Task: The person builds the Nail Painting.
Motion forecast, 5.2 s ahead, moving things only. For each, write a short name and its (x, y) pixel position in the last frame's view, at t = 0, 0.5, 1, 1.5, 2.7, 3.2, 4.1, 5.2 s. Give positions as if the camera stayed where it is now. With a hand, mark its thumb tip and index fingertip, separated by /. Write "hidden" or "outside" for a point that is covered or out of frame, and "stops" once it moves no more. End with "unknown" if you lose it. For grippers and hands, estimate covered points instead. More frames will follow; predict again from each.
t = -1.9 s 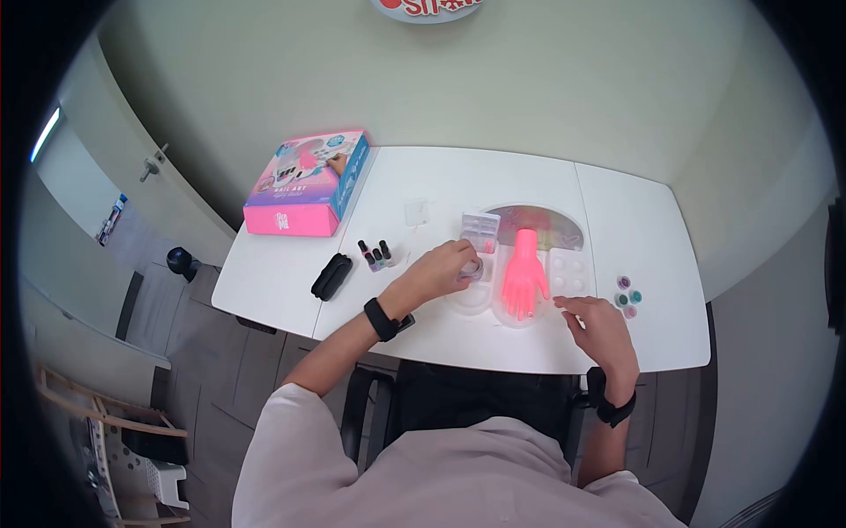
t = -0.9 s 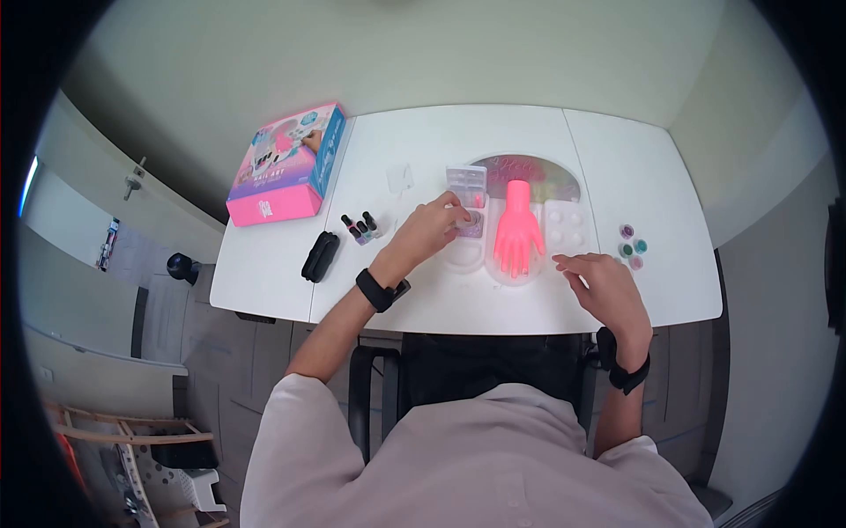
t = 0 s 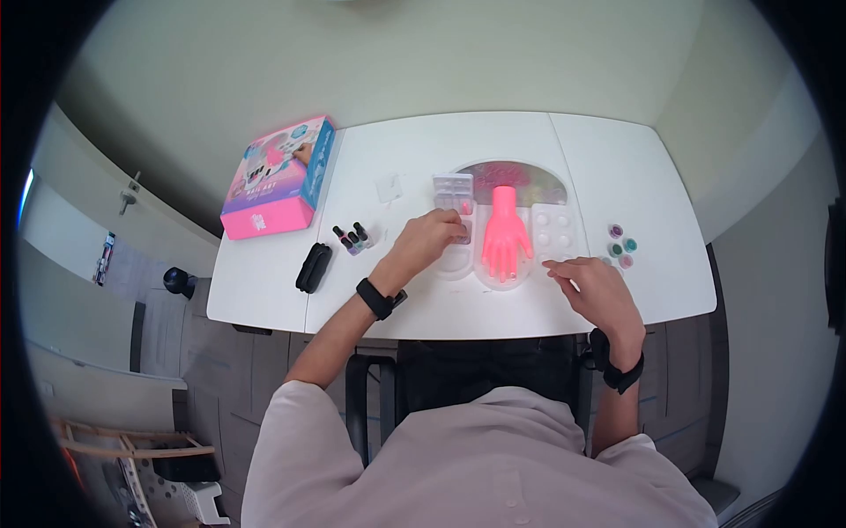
clear square plastic lid: (389, 187) (399, 193) (411, 200) (424, 207) (458, 231) (457, 231) (460, 233) (449, 233)
left hand: (454, 234)/(463, 230) (401, 182)/(399, 177) (397, 194)/(384, 165) (408, 218)/(414, 210) (445, 242)/(454, 226) (447, 244)/(455, 228) (448, 248)/(465, 229) (341, 258)/(334, 217)

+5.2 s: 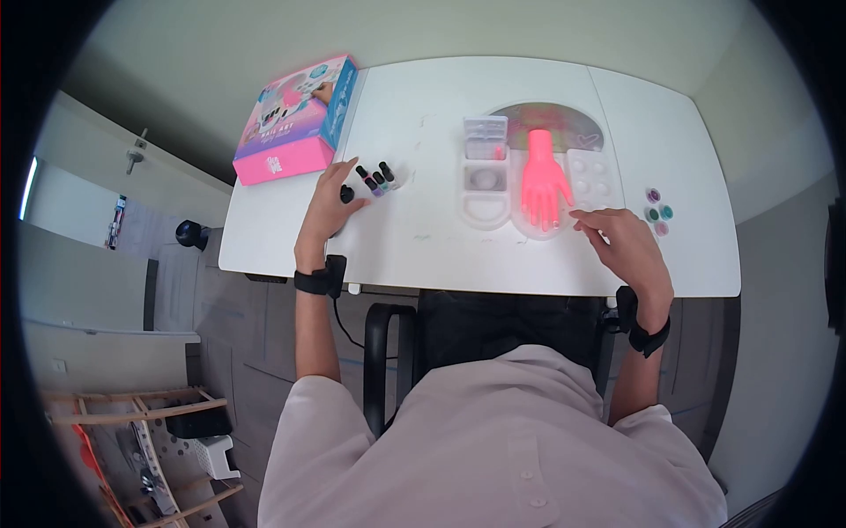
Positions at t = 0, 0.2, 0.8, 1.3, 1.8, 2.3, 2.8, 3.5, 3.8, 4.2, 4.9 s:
purple nail polish bottle: (373, 186) (373, 186) (373, 183) (391, 195) (411, 208) (488, 233) (362, 176) (460, 198) (470, 199) stops
teal nail polish bottle: (381, 181) (381, 181) (381, 180) (380, 183) (418, 202) (499, 228) (519, 218) (522, 205) (516, 207) (502, 204) (496, 204)
left hand: (364, 200)/(357, 156) (378, 193)/(374, 150) (377, 187)/(375, 164) (376, 185)/(378, 171) (413, 203)/(418, 190) (489, 228)/(501, 212) (367, 161)/(367, 151) (455, 188)/(462, 178) (468, 193)/(477, 184) (474, 194)/(474, 183) (466, 199)/(481, 193)
right hand: (588, 226)/(573, 213) (589, 227)/(574, 214) (597, 229)/(581, 215) (597, 230)/(582, 217) (581, 232)/(567, 221) (495, 241)/(494, 198) (520, 229)/(515, 207) (519, 213)/(520, 188) (518, 209)/(517, 194) (512, 202)/(503, 193) (508, 196)/(499, 192)

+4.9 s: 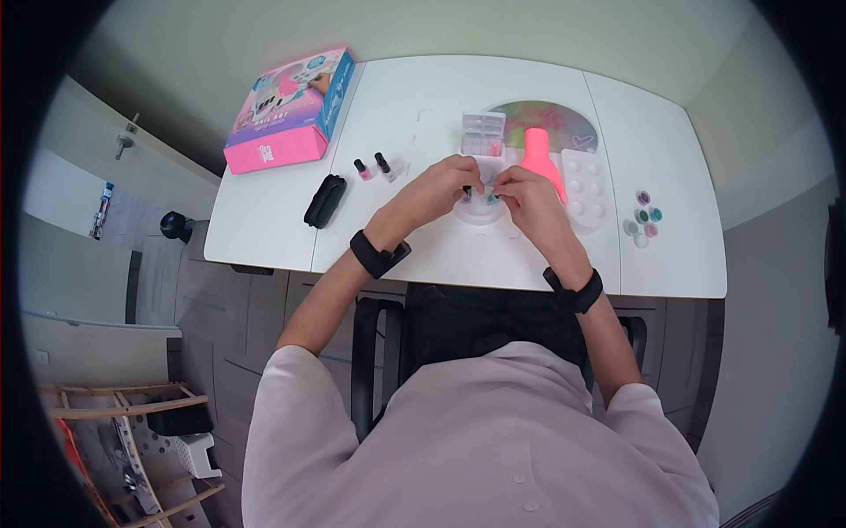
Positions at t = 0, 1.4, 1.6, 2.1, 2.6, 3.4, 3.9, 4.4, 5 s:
teal nail polish bottle: (493, 198) (477, 192) stops
pink nail polish bottle: (362, 169) (362, 169) (362, 169) (362, 169) (362, 169) (362, 169) (363, 187) (363, 202) (438, 194)
light pink nail polish bottle: hidden hidden hidden hidden (392, 160) (418, 164) (504, 178) (499, 191) (524, 173)
clear nail polish bottle: (385, 166) (385, 166) (385, 166) (385, 166) hidden hidden (405, 168) stops
left hand: (462, 194)/(477, 188) (465, 196)/(471, 177) (424, 168)/(427, 141) (382, 172)/(388, 161) (391, 167)/(398, 159) (417, 174)/(434, 129) (427, 175)/(440, 141) (365, 213)/(365, 196) (428, 178)/(435, 169)
right hand: (504, 192)/(496, 187) (480, 195)/(474, 179) (481, 196)/(476, 174) (503, 189)/(504, 168) (504, 189)/(507, 171) (484, 187)/(486, 158) (498, 187)/(494, 158) (505, 194)/(496, 180) (527, 176)/(522, 158)

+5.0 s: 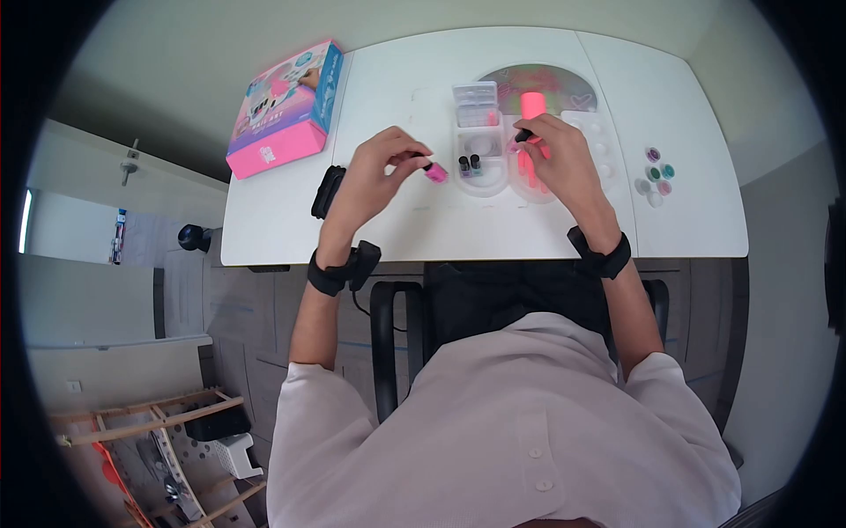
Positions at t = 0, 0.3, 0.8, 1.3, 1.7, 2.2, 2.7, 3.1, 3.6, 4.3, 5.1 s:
pink nail polish bottle: (434, 170) (477, 160) (451, 143) (438, 151) (441, 154) (471, 154) (472, 152) (473, 156) (466, 166) stops
light pink nail polish bottle: (521, 139) (532, 136) (499, 161) (496, 165) (474, 162) (486, 163) (486, 163) (485, 164) (497, 162) (515, 158) (481, 173)
left hand: (421, 156)/(427, 146) (467, 152)/(476, 140) (448, 138)/(447, 125) (441, 145)/(440, 133) (439, 147)/(444, 134) (473, 153)/(478, 140) (476, 153)/(478, 141) (476, 159)/(475, 150) (474, 168)/(475, 151) (481, 172)/(476, 143) (433, 160)/(435, 132)
right hand: (525, 142)/(518, 124) (531, 139)/(529, 121) (501, 161)/(492, 156) (504, 168)/(491, 157) (486, 165)/(483, 158) (501, 168)/(496, 161) (499, 159)/(495, 156) (498, 160)/(496, 156) (507, 160)/(502, 153) (516, 161)/(514, 141) (483, 176)/(481, 168)

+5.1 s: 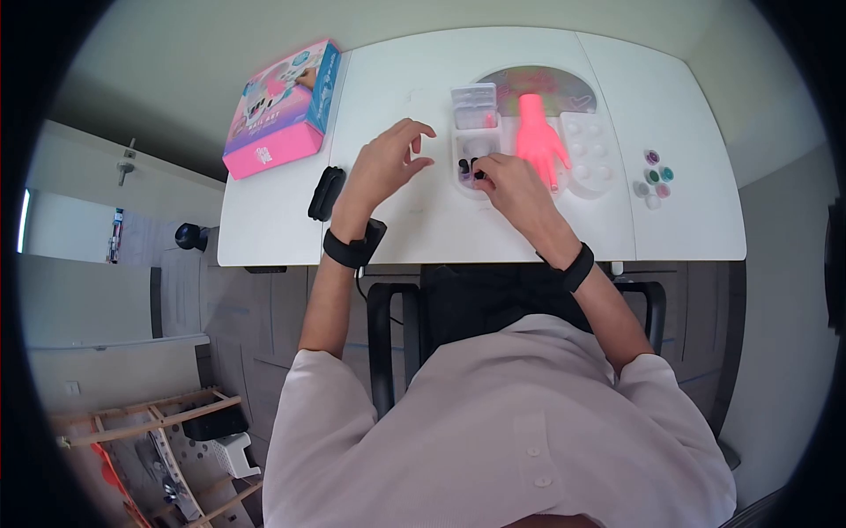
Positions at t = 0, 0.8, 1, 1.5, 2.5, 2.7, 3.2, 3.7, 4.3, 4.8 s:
clear nail polish bottle: hidden hidden (395, 146) (423, 139) (482, 175) (479, 171) (476, 174) (483, 175) stops
left hand: (430, 163)/(432, 134) (400, 150)/(401, 135) (400, 144)/(396, 130) (420, 141)/(420, 123) (481, 182)/(487, 166) (472, 174)/(476, 155) (470, 178)/(477, 158) (416, 125)/(418, 117) (442, 148)/(454, 133) (447, 151)/(460, 142)
right hand: (480, 179)/(478, 171) (481, 177)/(471, 173) (483, 176)/(473, 175) (513, 155)/(504, 145) (508, 172)/(495, 159) (511, 172)/(501, 158) (503, 168)/(502, 157) (541, 156)/(534, 136) (602, 174)/(597, 155) (595, 182)/(591, 165)

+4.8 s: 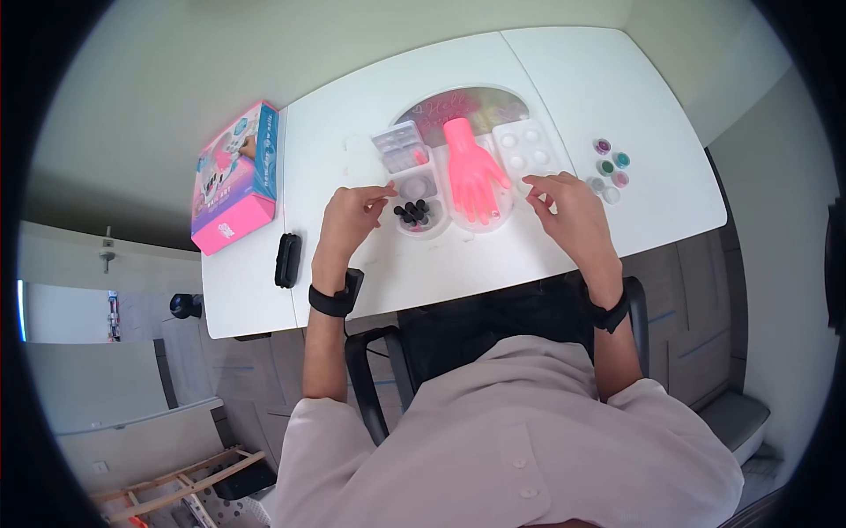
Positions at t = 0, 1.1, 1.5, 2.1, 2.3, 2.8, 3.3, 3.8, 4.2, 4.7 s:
purple glitter pot: (601, 147) (602, 146) (578, 133) (511, 139) stops
teal glitter pot: (621, 160) (621, 160) (621, 160) (621, 160) (621, 160) (617, 155) (613, 150) (536, 136) stops
left hand: (383, 200)/(394, 187) (380, 196)/(393, 186) (379, 198)/(392, 185) (380, 197)/(391, 183) (378, 196)/(391, 183) (377, 200)/(390, 185) (369, 182)/(378, 162) (396, 168)/(408, 152) (406, 173)/(418, 158) (417, 179)/(431, 165)
right hand: (535, 197)/(527, 180) (607, 148)/(600, 131) (580, 137)/(579, 126) (515, 140)/(509, 134) (518, 137)/(510, 129) (593, 141)/(595, 127) (611, 152)/(616, 144) (540, 143)/(536, 130) (536, 142)/(534, 127) (603, 167)/(604, 159)

